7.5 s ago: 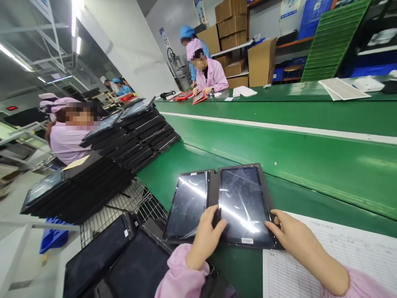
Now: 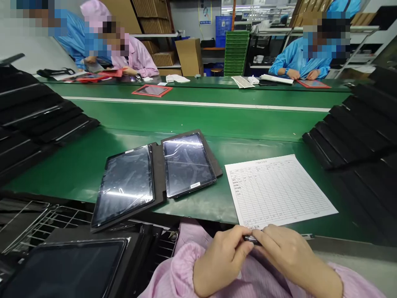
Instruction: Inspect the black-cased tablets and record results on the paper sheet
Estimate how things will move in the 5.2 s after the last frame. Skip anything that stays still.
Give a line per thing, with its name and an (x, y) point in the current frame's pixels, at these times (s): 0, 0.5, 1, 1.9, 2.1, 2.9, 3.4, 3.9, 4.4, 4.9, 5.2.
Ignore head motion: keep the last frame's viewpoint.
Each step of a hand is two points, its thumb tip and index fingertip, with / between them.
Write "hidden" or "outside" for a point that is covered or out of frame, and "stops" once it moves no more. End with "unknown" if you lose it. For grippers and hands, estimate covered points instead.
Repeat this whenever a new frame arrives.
clear pen with black grip: (278, 238) (301, 230) (318, 250) (291, 183) (279, 184) (267, 184) (263, 183) stops
left hand: (250, 243)/(253, 239) (242, 215)/(243, 231) (263, 237)/(260, 253) (256, 221)/(255, 206) (253, 215)/(255, 202) (253, 223)/(256, 208) (254, 223)/(258, 209) (254, 223)/(259, 211) (254, 221)/(253, 203) (256, 225)/(256, 207) (257, 226)/(256, 207)
right hand: (259, 240)/(252, 233) (328, 230)/(316, 225) (345, 246)/(330, 244) (263, 173)/(253, 179) (247, 178)/(247, 182) (245, 182)/(250, 189) stops

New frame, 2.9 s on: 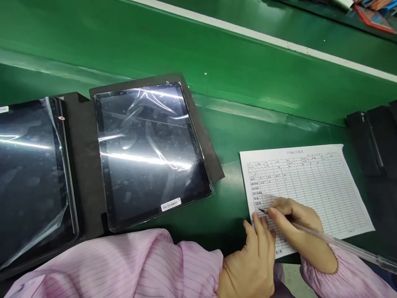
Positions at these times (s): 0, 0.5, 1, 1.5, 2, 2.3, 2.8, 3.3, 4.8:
clear pen with black grip: (326, 238) (320, 235) (317, 235) stops
left hand: (266, 262)/(271, 234) (268, 262)/(273, 234) (269, 262)/(273, 235) (270, 260)/(268, 226) (269, 261)/(269, 228) (269, 261)/(268, 228) (270, 256)/(267, 224) (273, 258)/(273, 226) (273, 259)/(272, 227)

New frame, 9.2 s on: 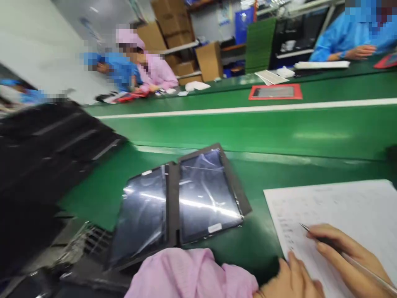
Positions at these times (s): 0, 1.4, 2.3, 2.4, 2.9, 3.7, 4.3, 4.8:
clear pen with black grip: (351, 261) (372, 283) (370, 283) (370, 284) (367, 280) (369, 282) (373, 280) (373, 282)
left hand: (312, 292)/(302, 271) outside/(321, 280) outside/(323, 283) outside/(321, 282) outside/(322, 282) outside/(322, 283) stops
right hand: (320, 245)/(317, 248) (302, 239)/(316, 266) (302, 239)/(316, 266) (303, 240)/(317, 266) (302, 236)/(318, 265) (303, 241)/(319, 268) stops

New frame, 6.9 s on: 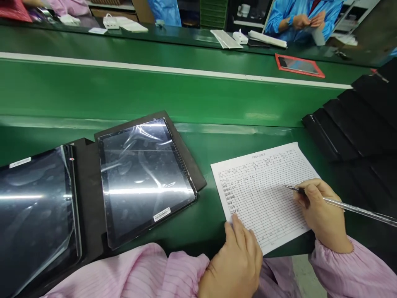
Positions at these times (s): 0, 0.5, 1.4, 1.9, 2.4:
clear pen with black grip: (341, 205) (347, 206) (323, 204) (328, 205) (328, 205)
left hand: (256, 254)/(252, 233) (254, 257)/(249, 235) (291, 258)/(273, 231) (285, 237)/(275, 225) (285, 239)/(276, 225)
right hand: (303, 181)/(298, 190) (285, 191)/(288, 196) (275, 191)/(278, 195) (276, 192)/(284, 199) (278, 192)/(280, 199)

